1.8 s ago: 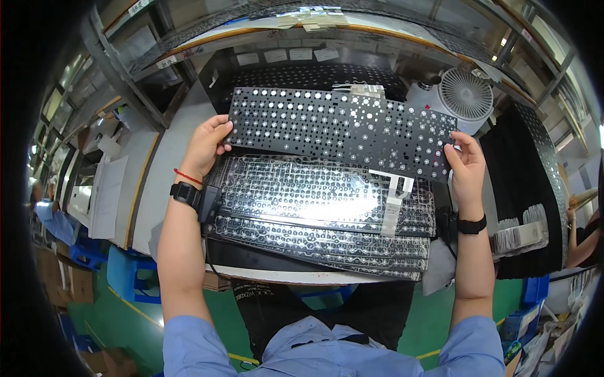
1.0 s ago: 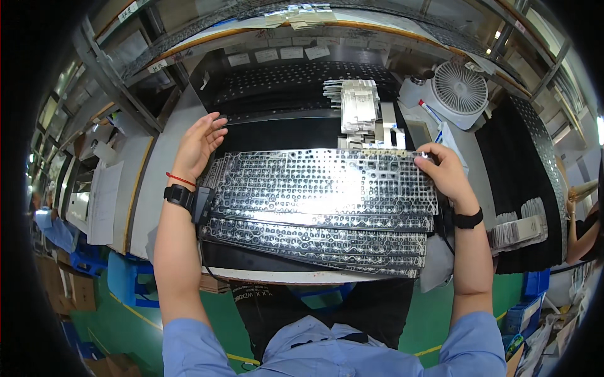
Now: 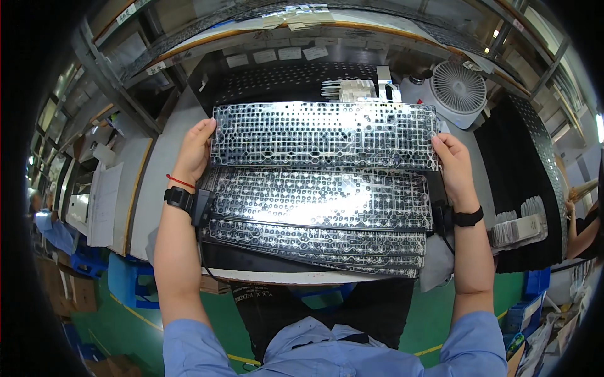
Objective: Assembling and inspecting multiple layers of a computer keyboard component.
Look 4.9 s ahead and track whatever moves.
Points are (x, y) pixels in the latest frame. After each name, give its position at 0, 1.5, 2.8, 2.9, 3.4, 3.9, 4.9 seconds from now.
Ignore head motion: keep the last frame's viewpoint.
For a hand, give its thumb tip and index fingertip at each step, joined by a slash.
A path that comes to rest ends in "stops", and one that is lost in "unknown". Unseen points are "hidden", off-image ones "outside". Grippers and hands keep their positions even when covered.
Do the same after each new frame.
keyboard membrane sheet with black backing: (324, 135) (327, 135) (307, 122) hidden hidden hidden hidden
keyboard membrane sheet with black backing: (321, 198) (321, 198) (324, 168) (326, 153) (322, 131) (324, 131) (306, 137)
left hand: (212, 121)/(222, 124) (218, 124)/(223, 124) (216, 122)/(229, 124) (219, 125)/(233, 129) (214, 120)/(222, 123) (204, 117)/(216, 119) (206, 119)/(216, 111)
right hand: (434, 138)/(427, 142) (436, 142)/(438, 123) (423, 150)/(421, 154) (425, 147)/(423, 151) (433, 139)/(426, 145) (451, 132)/(445, 132) (408, 179)/(407, 174)

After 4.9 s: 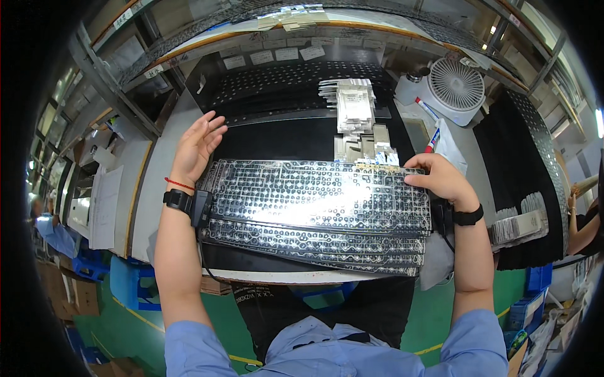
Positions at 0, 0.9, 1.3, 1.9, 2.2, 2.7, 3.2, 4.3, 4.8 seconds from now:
keyboard membrane sheet with black backing: (321, 193) (317, 137) (320, 127) (324, 132) (322, 131) (303, 133) (303, 133) hidden hidden
keyboard membrane sheet with black backing: hidden (319, 197) (319, 197) (319, 197) (319, 197) (319, 195) (323, 173) (324, 140) (321, 129)
left hand: (204, 121)/(214, 113) (212, 123)/(220, 125) (208, 122)/(215, 126) (212, 118)/(220, 110) (215, 126)/(222, 124) (198, 119)/(208, 113) (215, 125)/(227, 124) (199, 117)/(211, 121) (213, 124)/(219, 120)
right hand: (407, 177)/(406, 172) (427, 140)/(421, 143) (434, 135)/(428, 141) (437, 136)/(434, 132) (435, 138)/(434, 130) (409, 178)/(405, 162) (418, 153)/(416, 153) (442, 133)/(434, 133) (434, 138)/(435, 122)

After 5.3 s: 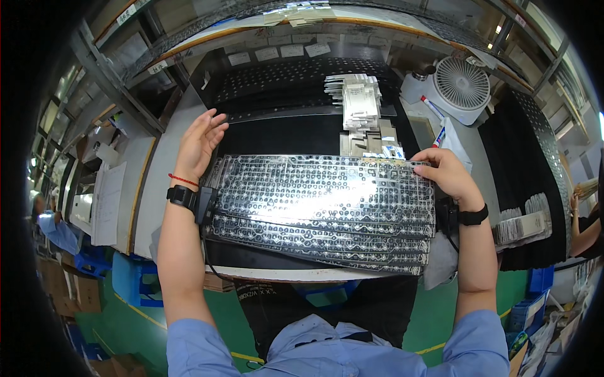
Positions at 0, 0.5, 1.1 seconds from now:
keyboard membrane sheet with black backing: (324, 189) (327, 152) (329, 131)
left hand: (207, 117)/(216, 111) (224, 125)/(234, 128) (216, 116)/(226, 116)
right hand: (416, 173)/(413, 164) (424, 152)/(422, 149) (437, 137)/(431, 132)

